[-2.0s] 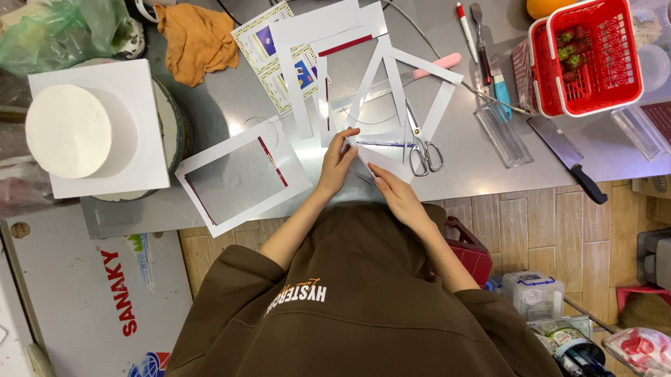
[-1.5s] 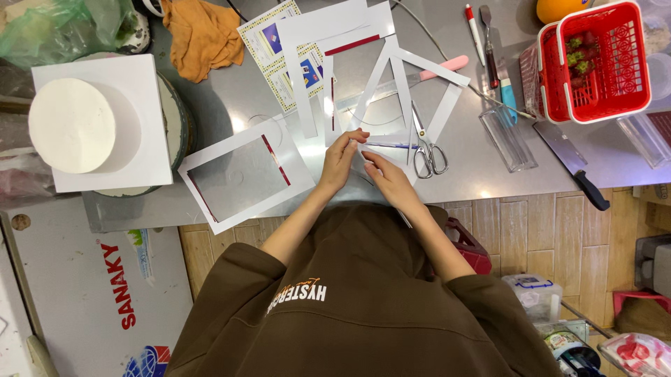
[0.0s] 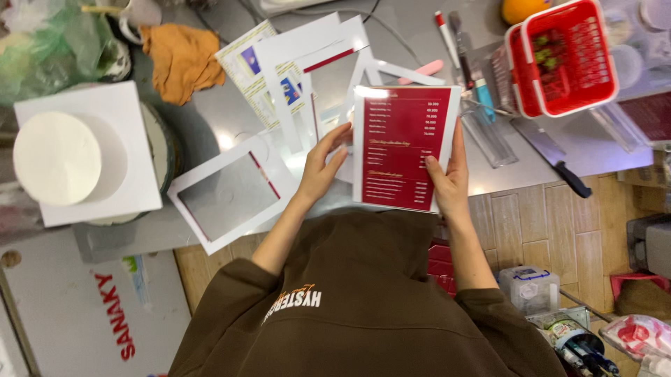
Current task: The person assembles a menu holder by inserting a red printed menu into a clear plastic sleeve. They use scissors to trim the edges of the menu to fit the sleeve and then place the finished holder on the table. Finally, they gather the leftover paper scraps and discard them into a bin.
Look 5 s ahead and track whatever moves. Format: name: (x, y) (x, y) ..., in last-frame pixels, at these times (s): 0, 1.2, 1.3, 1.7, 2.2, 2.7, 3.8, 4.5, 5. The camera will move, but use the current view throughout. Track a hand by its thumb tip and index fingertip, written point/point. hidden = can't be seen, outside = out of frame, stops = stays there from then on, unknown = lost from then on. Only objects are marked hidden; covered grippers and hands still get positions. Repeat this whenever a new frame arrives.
red menu in clear plastic sleeve: (405, 149) (391, 151) (392, 158) (364, 137) (330, 109) (402, 118) (565, 185) (513, 214) (472, 196)
left hand: (344, 151)/(344, 123) (345, 168)/(325, 122) (349, 171)/(327, 122) (327, 161)/(296, 112) (302, 141)/(260, 96) (372, 147)/(337, 105) (511, 187)/(499, 140) (499, 193)/(479, 158) (456, 204)/(440, 184)
right hand: (427, 158)/(457, 121) (424, 168)/(461, 123) (442, 153)/(464, 105) (434, 151)/(432, 108) (434, 202)/(413, 183) (455, 193)/(465, 174) (615, 179)/(661, 149) (548, 200)/(569, 168) (487, 192)/(481, 182)

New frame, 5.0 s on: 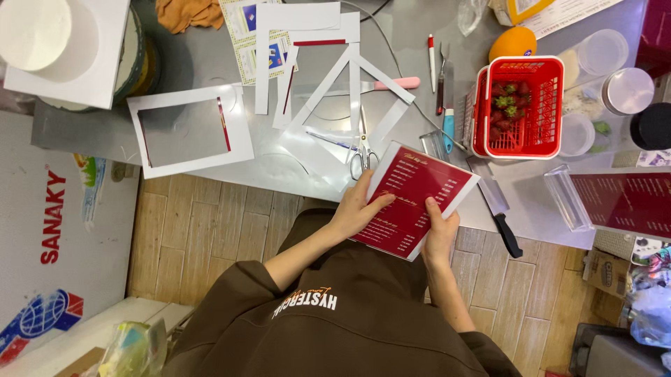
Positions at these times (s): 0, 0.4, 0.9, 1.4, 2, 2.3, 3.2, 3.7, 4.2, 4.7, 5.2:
red menu in clear plastic sleeve: (413, 199) (289, 143) (339, 160) (497, 245) (479, 159) (442, 149) (436, 143) (443, 160) (434, 146) (445, 162) (438, 167)
clear acrylic stand base: (435, 146) (435, 146) (435, 146) (429, 142) (423, 156) (421, 160) stops
left hand: (391, 197)/(384, 178) (263, 137)/(260, 122) (308, 117)/(325, 116) (420, 140)/(436, 135) (411, 173)/(408, 162) (413, 144)/(409, 128) (410, 130)/(424, 121) (405, 133)/(410, 131) (410, 135)/(411, 134) (412, 133)/(409, 129) (406, 135)/(409, 133)
right hand: (430, 200)/(429, 192) (313, 189)/(310, 185) (325, 197)/(334, 181) (444, 247)/(459, 241) (460, 192)/(461, 189) (443, 178)/(446, 175) (444, 173)/(447, 171) (442, 181)/(446, 177) (445, 170)/(447, 158) (444, 175)/(448, 161) (434, 184)/(446, 171)

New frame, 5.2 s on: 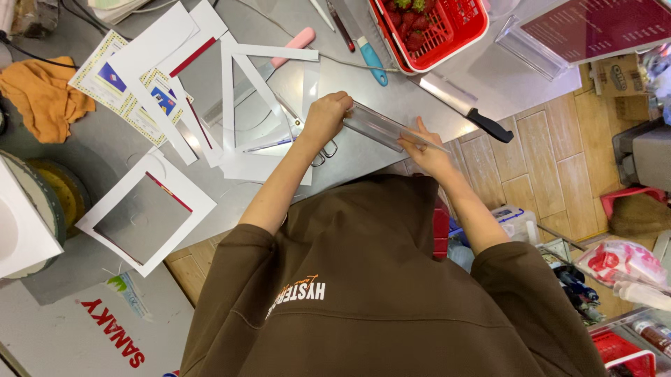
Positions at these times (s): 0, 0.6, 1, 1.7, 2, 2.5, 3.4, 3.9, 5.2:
red menu in clear plastic sleeve: (393, 126) (373, 114) (373, 113) (371, 118) (419, 123) (403, 124) (406, 50) (409, 38) (424, 42)
clear acrylic stand base: (372, 131) (366, 122) (366, 125) (364, 127) (354, 126) (357, 129) (381, 148) (375, 144) (365, 136)
left hand: (345, 112)/(346, 110) (349, 111)/(346, 109) (346, 113)/(344, 111) (348, 116)/(344, 113) (344, 115)/(341, 115) (349, 122)/(346, 116) (333, 113)/(340, 109) (312, 141)/(327, 111) (346, 128)/(339, 113)
right hand: (399, 144)/(403, 124) (356, 141)/(394, 67) (364, 123)/(406, 52) (366, 94)/(395, 34) (343, 100)/(364, 43) (346, 114)/(349, 49) (441, 100)/(442, 72) (443, 97)/(445, 66) (443, 95)/(446, 65)

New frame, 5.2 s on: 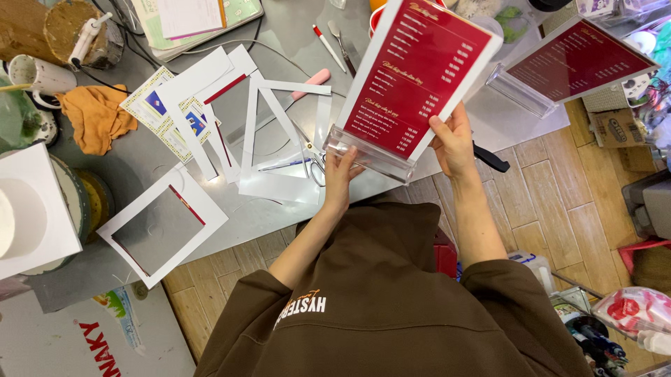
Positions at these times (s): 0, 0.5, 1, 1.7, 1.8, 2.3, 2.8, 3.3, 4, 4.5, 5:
red menu in clear plastic sleeve: (417, 79) (426, 99) (439, 90) (388, 128) (391, 129) (394, 127) (399, 127) (391, 91) (398, 62) (431, 57) (405, 107)
clear acrylic stand base: (369, 155) (369, 188) (377, 182) (378, 143) (377, 142) (378, 138) (382, 139) (377, 160) (377, 160) (382, 161) (363, 204)
left hand: (353, 148)/(348, 138) (294, 171)/(340, 139) (338, 145)/(341, 116) (355, 130)/(351, 126) (354, 128)/(351, 123) (357, 126)/(353, 122) (361, 126)/(352, 124) (351, 118)/(347, 108) (286, 110)/(322, 84) (370, 183)/(362, 139) (355, 215)/(350, 181)
right hand: (435, 119)/(437, 97) (449, 118)/(443, 100) (458, 117)/(452, 103) (404, 141)/(402, 131) (403, 140)/(399, 130) (403, 139)/(393, 124) (408, 139)/(405, 128) (408, 136)/(405, 127) (457, 100)/(430, 89) (465, 122)/(440, 105) (436, 177)/(416, 157)

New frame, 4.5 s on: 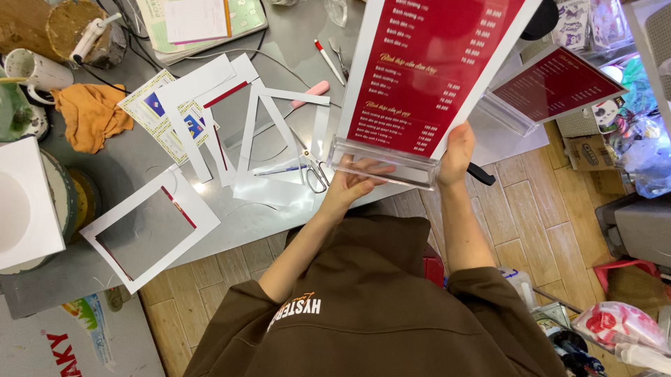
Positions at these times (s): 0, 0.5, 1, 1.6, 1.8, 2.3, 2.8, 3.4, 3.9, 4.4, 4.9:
red menu in clear plastic sleeve: (432, 68) (411, 105) (365, 197) (334, 179) (361, 171) (450, 150) (486, 177) (511, 121) (517, 101) (550, 89) (550, 89)
clear acrylic stand base: (383, 164) (368, 196) (298, 252) (307, 251) (329, 241) (394, 210) (407, 168) (476, 143) (483, 120) (510, 112) (510, 112)
white paper scraps: (239, 120) (239, 120) (239, 120) (239, 120) (239, 120) (239, 120) (239, 120) (239, 120) (239, 120) (239, 120) (287, 152)
left hand: (372, 184)/(363, 143) (355, 216)/(351, 183) (260, 259)/(297, 275) (211, 257)/(274, 255) (270, 236)/(311, 239) (364, 179)/(400, 202) (411, 197)/(412, 169) (412, 193)/(425, 159) (408, 190)/(414, 161) (361, 200)/(358, 172) (231, 229)/(207, 216)
right hand: (462, 129)/(439, 114) (434, 180)/(415, 162) (324, 245)/(321, 226) (321, 231)/(316, 214) (380, 216)/(355, 200) (511, 182)/(477, 169) (543, 223)/(538, 176) (560, 116)/(563, 97) (555, 95)/(562, 71) (486, 138)/(493, 128) (291, 204)/(295, 180)

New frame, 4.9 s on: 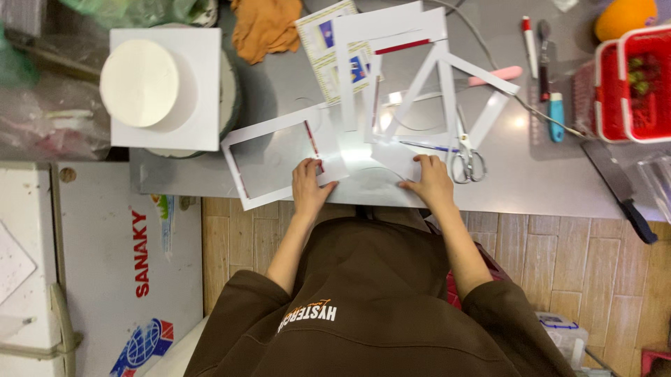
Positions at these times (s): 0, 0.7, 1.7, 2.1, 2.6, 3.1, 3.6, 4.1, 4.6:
white paper scraps: (393, 126) (411, 120) (402, 101) (417, 70) (459, 44) (475, 72) (389, 122) (321, 130) (366, 172)
metal scissors: (467, 155) (467, 155) (433, 122) (420, 140) stops
blue ballpoint pen: (428, 147) hidden (407, 158) (430, 172) stops
left hand: (334, 184)/(318, 163) (411, 163)/(410, 143) (407, 112)/(398, 101) (415, 102)/(422, 88) (435, 71)/(450, 39) (424, 151)/(442, 131) (393, 177)/(373, 112) (327, 126)/(306, 112) (343, 154)/(342, 140)
right hand: (403, 185)/(416, 162) (387, 190)/(386, 183) (443, 111)/(449, 106) (469, 104)/(470, 99) (508, 70)/(513, 58) (457, 100)/(469, 85) (379, 166)/(384, 144) (393, 189)/(402, 149) (381, 183)/(370, 140)

